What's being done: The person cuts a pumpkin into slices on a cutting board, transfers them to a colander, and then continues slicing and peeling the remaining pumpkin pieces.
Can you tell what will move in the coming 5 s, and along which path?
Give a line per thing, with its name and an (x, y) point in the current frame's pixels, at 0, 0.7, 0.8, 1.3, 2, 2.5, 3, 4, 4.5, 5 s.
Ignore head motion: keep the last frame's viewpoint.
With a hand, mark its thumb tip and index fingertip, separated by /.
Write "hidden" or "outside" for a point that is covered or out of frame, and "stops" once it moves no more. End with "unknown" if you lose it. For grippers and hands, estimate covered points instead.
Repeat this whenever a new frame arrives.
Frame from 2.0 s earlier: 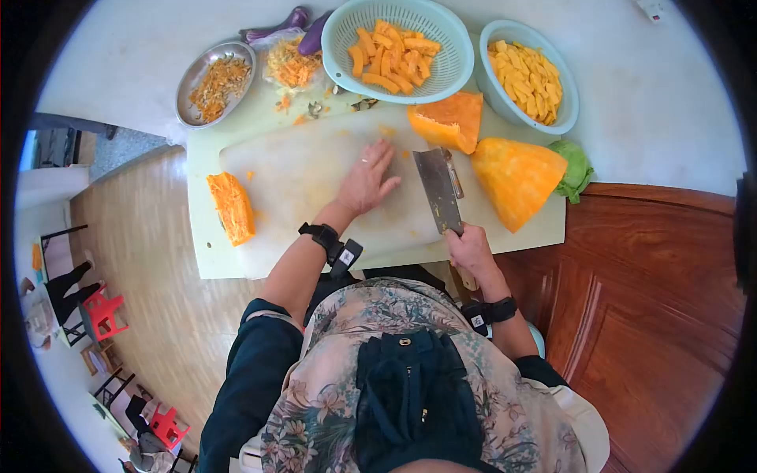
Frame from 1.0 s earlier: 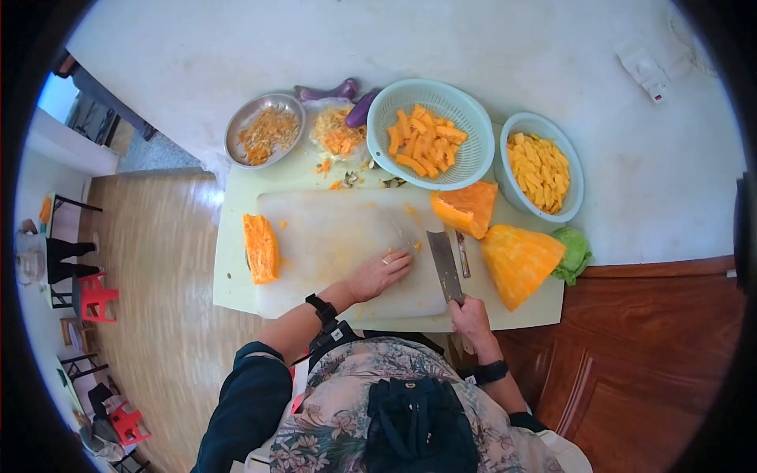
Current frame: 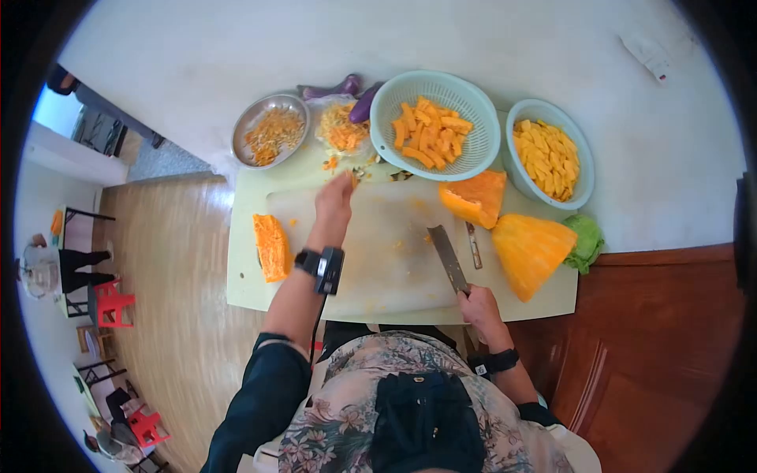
steel cleaver with wooden handle: (450, 260) (431, 259) (417, 259) (423, 255) (410, 254) (369, 250) (361, 244) (370, 264) (359, 258) (340, 238)
long peeled pumpkin wedge: (272, 247) (272, 247) (272, 247) (284, 246) (342, 253) (342, 250) stops
left hand: (344, 175)/(347, 172) (251, 191)/(247, 179) (245, 219)/(239, 212) (284, 245)/(267, 237) (341, 265)/(340, 242) (344, 265)/(344, 242) (343, 263)/(343, 243) (345, 266)/(346, 249) stops
right hand: (459, 294)/(460, 295) (446, 291)/(449, 294) (437, 287)/(440, 291) (440, 285)/(444, 287) (430, 283)/(435, 286) (399, 275)/(406, 280) (385, 269)/(397, 277) (404, 287)/(412, 290) (394, 287)/(400, 290) (373, 268)/(377, 271)

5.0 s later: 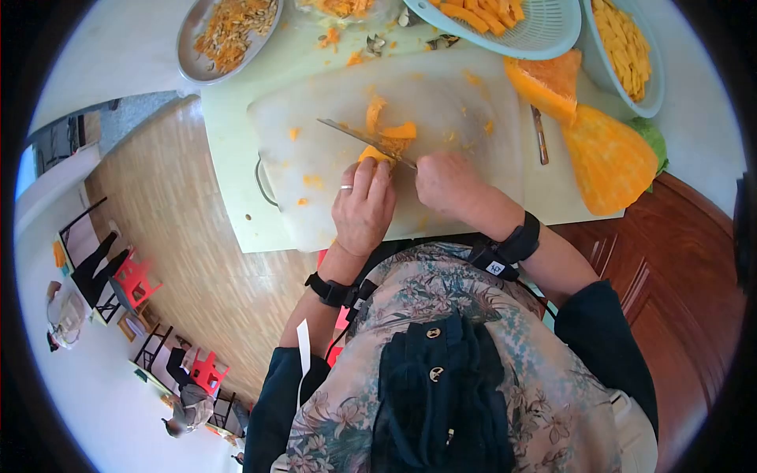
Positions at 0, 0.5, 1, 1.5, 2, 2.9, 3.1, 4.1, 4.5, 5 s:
steel cleaver with wooden handle: (369, 142) (418, 193) (415, 187) (371, 162) (393, 171) (393, 184) (375, 173) (406, 207) (390, 199) (363, 179)
long peeled pumpkin wedge: (374, 162) (375, 167) (376, 166) (368, 174) (368, 183) (369, 175) (366, 181) (368, 183) (368, 182) (366, 197)
left hand: (383, 183)/(384, 163) (379, 190)/(379, 171) (379, 189)/(379, 170) (379, 189)/(378, 169) (376, 197)/(371, 179) (378, 196)/(377, 177) (376, 194)/(375, 177) (375, 202)/(374, 189) stops
right hand: (424, 180)/(428, 182) (476, 230)/(484, 228) (472, 224)/(478, 228) (426, 196)/(431, 198) (449, 211)/(457, 214) (450, 222)/(457, 225) (434, 209)/(438, 210) (463, 243)/(469, 241) (450, 234)/(456, 236) (421, 216)/(427, 217)

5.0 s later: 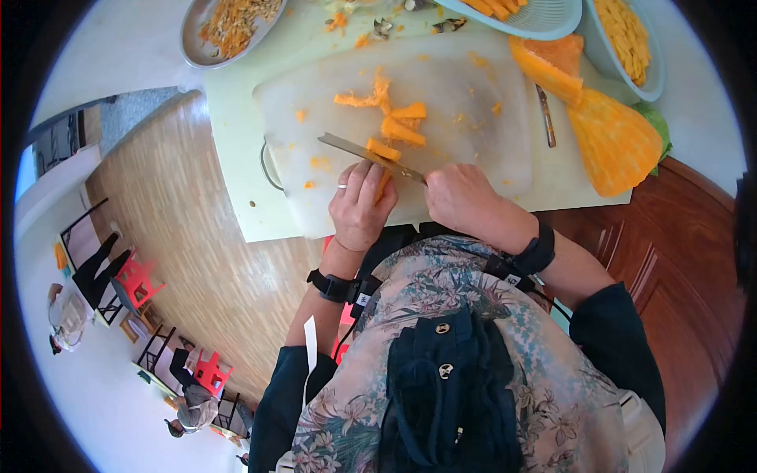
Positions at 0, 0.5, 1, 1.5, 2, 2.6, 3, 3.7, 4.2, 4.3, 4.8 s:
steel cleaver with wooden handle: (373, 157) (379, 139) (409, 192) (388, 181) (356, 157) (401, 191) (405, 203) (368, 193) (366, 188) (366, 187) (348, 162)
left hand: (382, 180)/(379, 165) (380, 186)/(373, 171) (380, 190)/(380, 181) (380, 187)/(380, 178) (382, 185)/(376, 172) (379, 195)/(376, 182) (383, 199)/(376, 185) (380, 196)/(365, 181) (384, 191)/(377, 179) stops
right hand: (434, 194)/(439, 196) (432, 179)/(437, 181) (470, 227)/(472, 219) (451, 215)/(456, 214) (416, 188)/(422, 189) (465, 223)/(471, 221) (466, 236)/(469, 227) (432, 219)/(438, 217) (434, 218)/(440, 219) (433, 218)/(439, 220) (407, 187)/(413, 186)

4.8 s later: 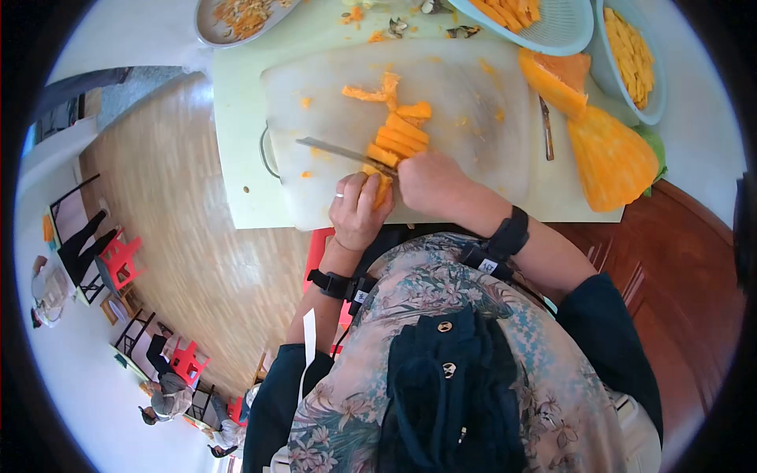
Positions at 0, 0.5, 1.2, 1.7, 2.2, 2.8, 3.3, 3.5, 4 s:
steel cleaver with wooden handle: (349, 155) (412, 136) (428, 181) (413, 174) (394, 161) (353, 136) (408, 125) (412, 155) (427, 158)
long peeled pumpkin wedge: (376, 182) (386, 152) (384, 146) (383, 145) (384, 143) (380, 162) (377, 154) stops
bunch of pumpkin slices: (402, 132) (426, 110) stops
left hand: (381, 186)/(376, 175) (396, 161)/(388, 147) (390, 168)/(387, 155) (389, 170)/(387, 153) (389, 166)/(386, 154) (385, 161)/(382, 153) (384, 158)/(376, 148) (389, 165)/(380, 155) (391, 164)/(384, 155)
right hand: (406, 184)/(412, 185) (463, 177)/(470, 180) (485, 214)/(489, 208) (474, 207)/(478, 206) (457, 199)/(461, 199) (410, 167)/(414, 168) (456, 168)/(461, 173) (464, 189)/(463, 184) (475, 197)/(477, 196)

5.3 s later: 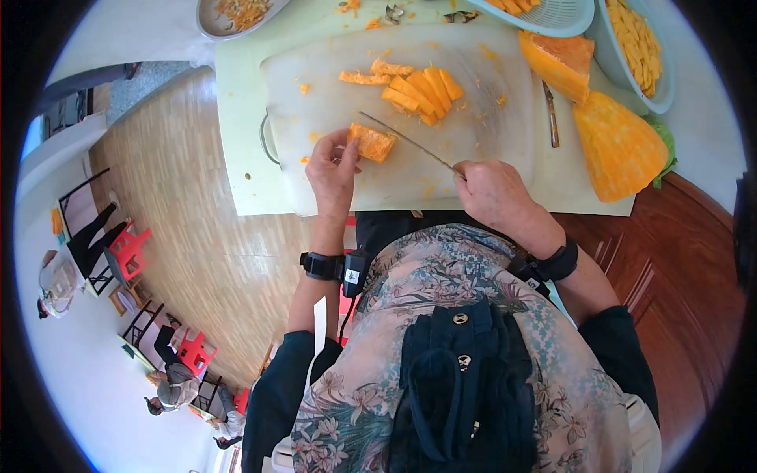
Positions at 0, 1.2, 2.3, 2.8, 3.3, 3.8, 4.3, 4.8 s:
steel cleaver with wooden handle: (409, 142) (408, 168) (390, 157) (363, 137) (351, 126) (391, 145) (402, 167) (386, 160)
left hand: (356, 141)/(348, 133) (377, 161)/(374, 151) (377, 157)/(375, 148) (376, 156)/(371, 145) (378, 154)/(373, 142) (387, 159)/(379, 151) (383, 160)/(377, 155) (380, 159)/(374, 149)
right hand: (462, 180)/(465, 181) (466, 204)/(467, 197) (452, 194)/(457, 196) (429, 175)/(433, 177) (404, 157)/(411, 156) (451, 181)/(457, 182) (466, 200)/(472, 200) (453, 196)/(458, 196)

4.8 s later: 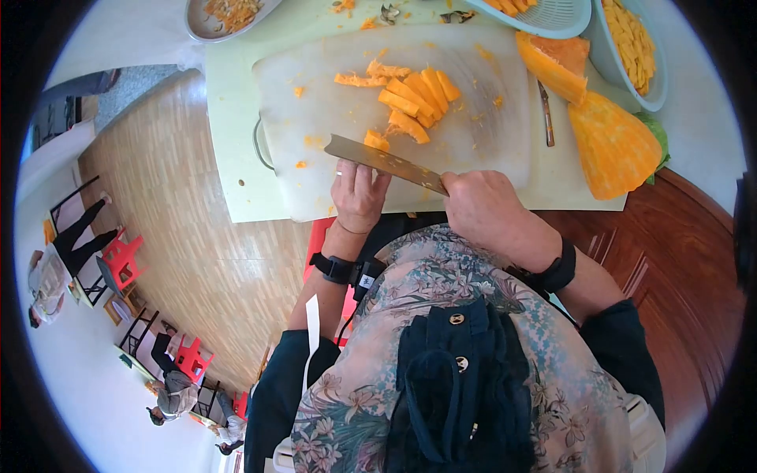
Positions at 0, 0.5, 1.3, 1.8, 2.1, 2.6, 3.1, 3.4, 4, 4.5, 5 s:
steel cleaver with wooden handle: (386, 164) (361, 143) (343, 138) (382, 97) (489, 119) (490, 117) (464, 119) (476, 115) outside (495, 110) (491, 119)
long peeled pumpkin wedge: (375, 143) (377, 141) (372, 156) (364, 147) (367, 137) (415, 130) hidden hidden hidden (414, 136) (391, 95)
bunch of pumpkin slices: (420, 102) (420, 102) (420, 102) (420, 102) (420, 102) (430, 96) (431, 90) (437, 84) outside outside outside
left hand: (378, 163)/(373, 154) (378, 159)/(374, 147) (376, 161)/(371, 152) (360, 159)/(343, 146) (354, 135)/(340, 116) (430, 136)/(411, 80) (419, 120)/(420, 78) (428, 120)/(428, 73) outside (419, 160)/(397, 120) (385, 113)/(397, 89)
right hand: (453, 199)/(458, 199) (429, 184)/(435, 185) (403, 172)/(409, 172) (427, 149)/(440, 152) (498, 170)/(504, 189) (490, 157)/(488, 159) (468, 157)/(468, 159) (482, 162)/(484, 166) (585, 17)/(582, 17) (525, 161)/(521, 136) (518, 165)/(511, 145)

